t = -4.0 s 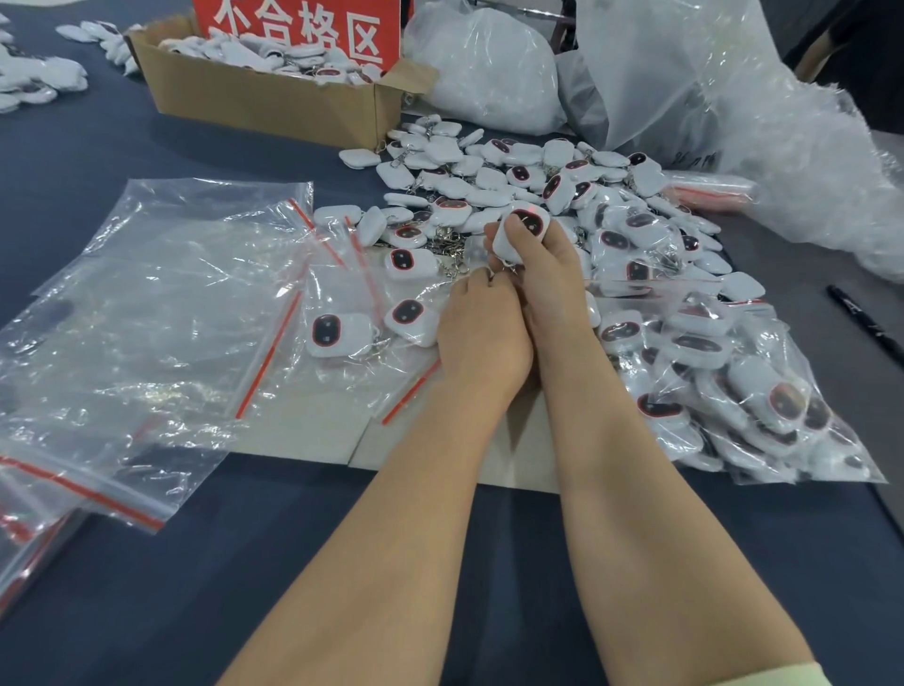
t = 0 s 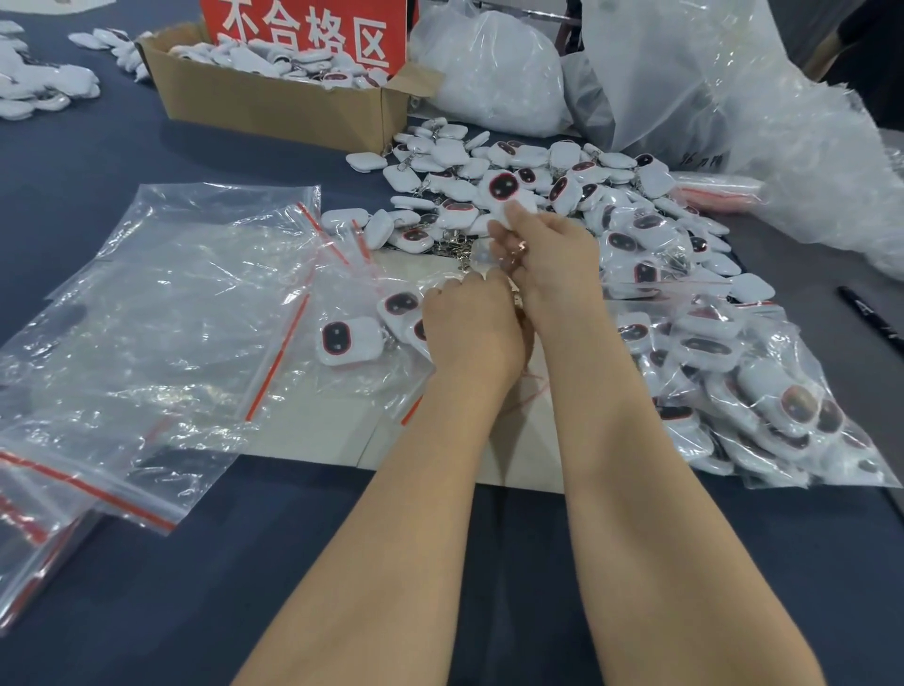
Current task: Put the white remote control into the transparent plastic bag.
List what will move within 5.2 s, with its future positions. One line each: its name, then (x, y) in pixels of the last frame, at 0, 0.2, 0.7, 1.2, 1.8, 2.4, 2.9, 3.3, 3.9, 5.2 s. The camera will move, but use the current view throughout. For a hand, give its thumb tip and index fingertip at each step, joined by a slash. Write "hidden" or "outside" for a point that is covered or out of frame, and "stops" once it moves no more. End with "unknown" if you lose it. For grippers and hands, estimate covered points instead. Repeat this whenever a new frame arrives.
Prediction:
transparent zip bag with red seal: (379, 337) (377, 335) (379, 335) (379, 334) (378, 334) (376, 324) (376, 321) (385, 319) (386, 322) (398, 319)
white remote control: (508, 197) (540, 216) (535, 233) (524, 235) (520, 232) (538, 201) (487, 229) hidden hidden hidden
left hand: (495, 304)/(489, 295) (507, 299)/(493, 289) (507, 299)/(493, 287) (507, 296)/(498, 288) (505, 302)/(493, 271) (483, 257)/(484, 238) (458, 237)/(461, 214) (475, 217)/(480, 196) (481, 203)/(486, 187) (511, 285)/(497, 275)
right hand: (504, 208)/(506, 222) (524, 230)/(529, 228) (528, 216)/(521, 225) (530, 224)/(502, 232) (507, 249)/(499, 241) (527, 194)/(536, 210) (480, 234)/(499, 221) (478, 242)/(464, 241) (465, 281)/(442, 271) (512, 215)/(512, 255)

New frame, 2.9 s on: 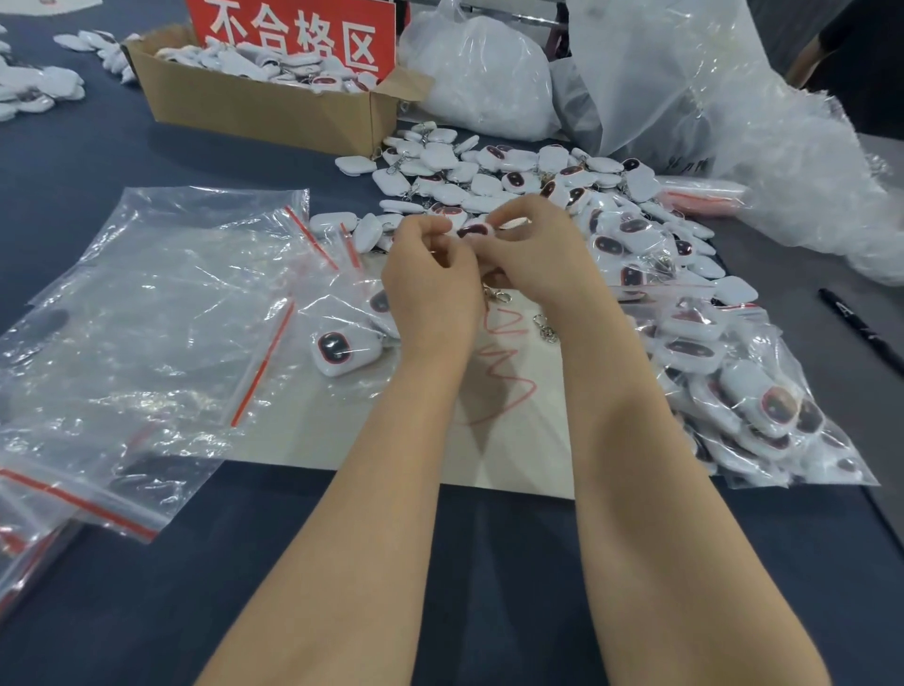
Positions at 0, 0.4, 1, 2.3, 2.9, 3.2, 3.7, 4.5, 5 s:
transparent zip bag with red seal: (364, 325) (373, 324) (374, 326) (387, 323) (386, 325) (387, 325) (386, 323) (382, 323) (371, 321)
white remote control: hidden hidden hidden (528, 234) (510, 240) (519, 221) (512, 239) (517, 235) (512, 186)
left hand: (446, 241)/(449, 219) (462, 222)/(467, 201) (467, 208)/(472, 192) (499, 289)/(486, 279) (488, 295)/(483, 277) (502, 291)/(487, 278) (502, 290)/(487, 276) (479, 297)/(472, 252) (468, 256)/(460, 255)
right hand: (467, 238)/(487, 225) (465, 246)/(451, 245) (453, 285)/(429, 275) (499, 219)/(500, 259) (487, 232)/(507, 242) (510, 215)/(510, 224) (499, 231)/(493, 254) (505, 252)/(497, 230) (497, 191)/(508, 195)

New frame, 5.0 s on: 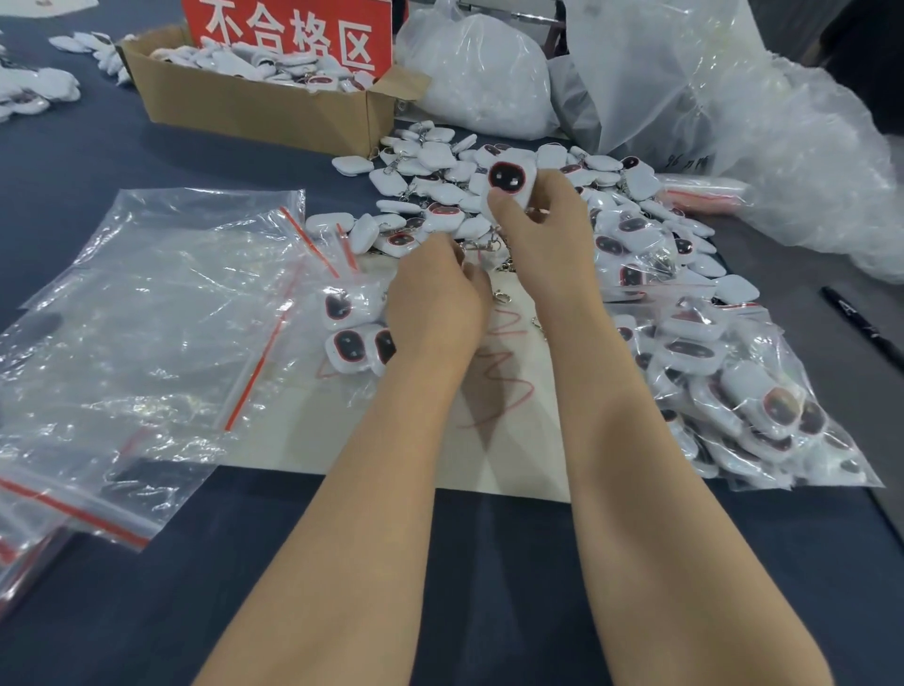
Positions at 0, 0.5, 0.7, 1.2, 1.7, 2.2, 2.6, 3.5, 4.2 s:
white remote control: hidden hidden hidden hidden hidden (550, 226) (530, 239) (517, 247) (513, 244)
left hand: (465, 256)/(457, 255) (462, 226)/(461, 217) (459, 224)/(459, 217) (458, 213)/(459, 206) (495, 280)/(492, 265) (501, 280)/(493, 267) (501, 282)/(493, 269) (498, 282)/(492, 273) (499, 279)/(494, 264)
right hand: (494, 190)/(505, 195) (467, 250)/(452, 258) (461, 271)/(448, 280) (463, 266)/(465, 290) (531, 285)/(546, 258) (576, 212)/(572, 204) (514, 227)/(511, 230) (510, 239)/(495, 236) (498, 261)/(495, 244)

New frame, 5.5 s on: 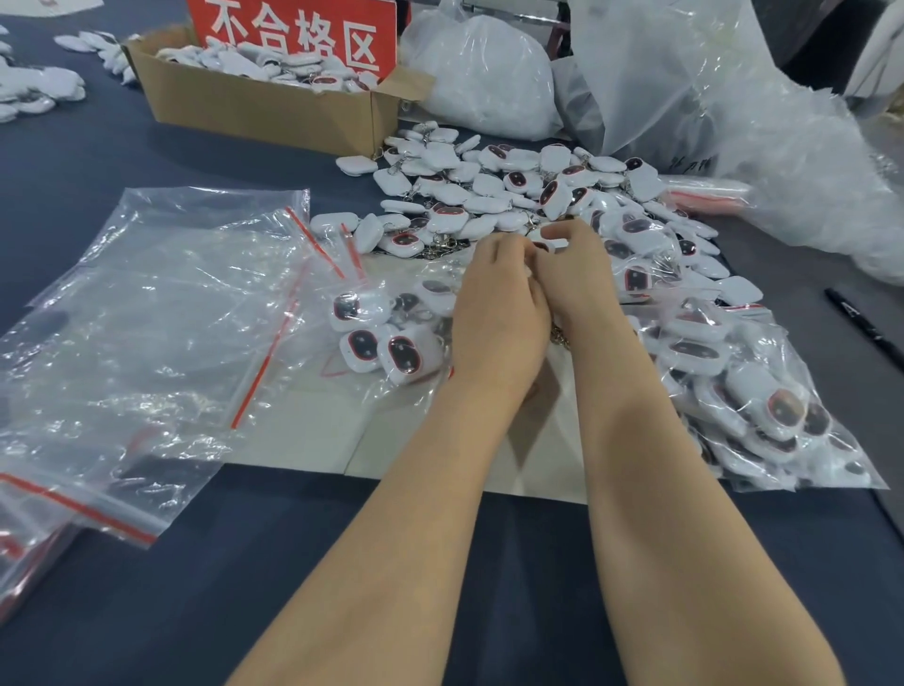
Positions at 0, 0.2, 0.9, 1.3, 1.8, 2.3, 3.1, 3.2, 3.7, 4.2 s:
transparent zip bag with red seal: (403, 325) (401, 325) (401, 325) (401, 324) (402, 324) (384, 326) stops
white remote control: (548, 240) (547, 242) (544, 249) (542, 251) (541, 251) (513, 237) hidden hidden hidden hidden
left hand: (513, 272)/(529, 246) (518, 269)/(525, 248) (517, 274)/(525, 251) (515, 276)/(524, 255) (514, 275)/(522, 256) (490, 259)/(478, 242) (494, 259)/(500, 249) (497, 284)/(500, 271) (488, 287)/(496, 272) (491, 289)/(496, 272)
right hand: (529, 247)/(541, 225) (527, 249)/(533, 228) (527, 262)/(506, 245) (526, 264)/(506, 248) (525, 264)/(507, 248) (513, 220)/(533, 208) (538, 249)/(515, 231) (537, 270)/(528, 246) (514, 267)/(546, 243) (519, 265)/(544, 233)

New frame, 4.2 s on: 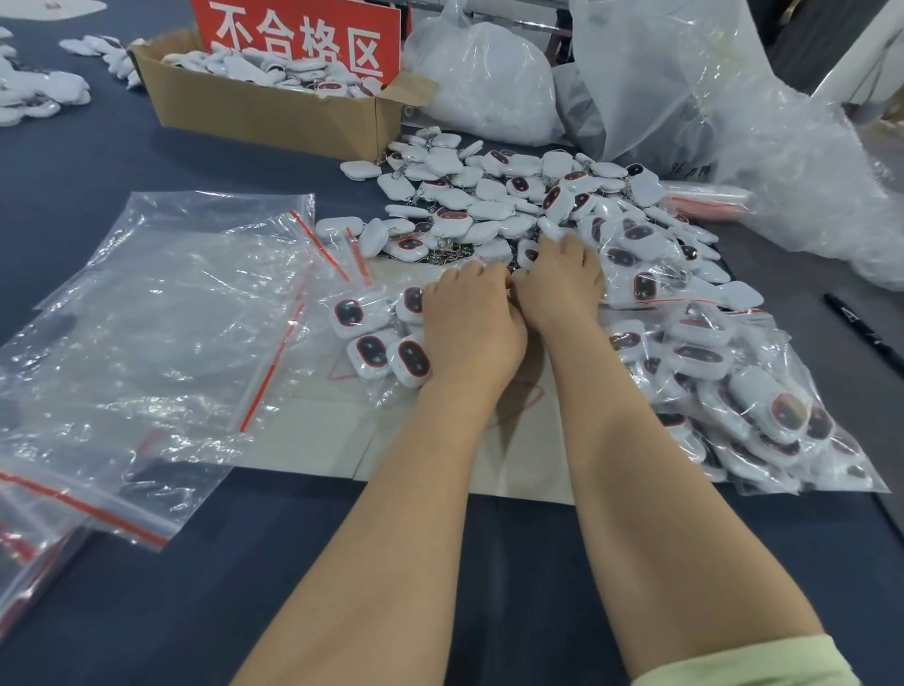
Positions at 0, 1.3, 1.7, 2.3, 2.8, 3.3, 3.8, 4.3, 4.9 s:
white remote control: hidden (536, 256) (530, 251) (531, 239) (524, 204) hidden hidden hidden hidden
white remote control: hidden hidden hidden hidden hidden hidden hidden (557, 221) (551, 246)
left hand: (496, 293)/(500, 276) (507, 290)/(509, 281) (509, 293)/(504, 278) (501, 299)/(500, 262) (485, 248)/(491, 230) (508, 245)/(518, 235) (497, 263)/(506, 256) stops
right hand: (523, 269)/(547, 237) (524, 242)/(515, 241) (515, 242)/(512, 240) (519, 255)/(511, 227) (510, 209)/(540, 192) (483, 280)/(478, 294) (525, 270)/(529, 234) (575, 218)/(580, 202) (548, 227)/(541, 223)

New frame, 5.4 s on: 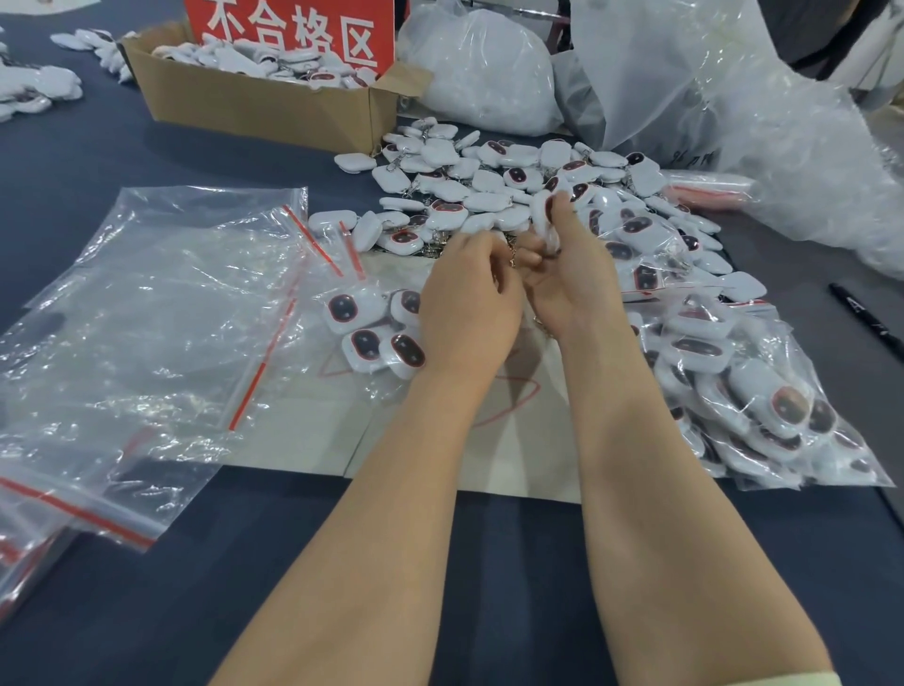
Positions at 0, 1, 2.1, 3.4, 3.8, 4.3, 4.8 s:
white remote control: (545, 221) (534, 226) (520, 219) hidden hidden hidden hidden
white remote control: hidden hidden hidden hidden hidden (555, 233) (564, 213)
left hand: (499, 261)/(508, 256) (499, 258)/(513, 253) (489, 224)/(498, 213) (493, 231)/(504, 222) stops
right hand: (552, 195)/(534, 210) (537, 213)/(522, 210) (493, 230)/(494, 223) (527, 269)/(550, 263) (522, 267)/(542, 263) (557, 238)/(585, 223) (574, 193)/(569, 204)

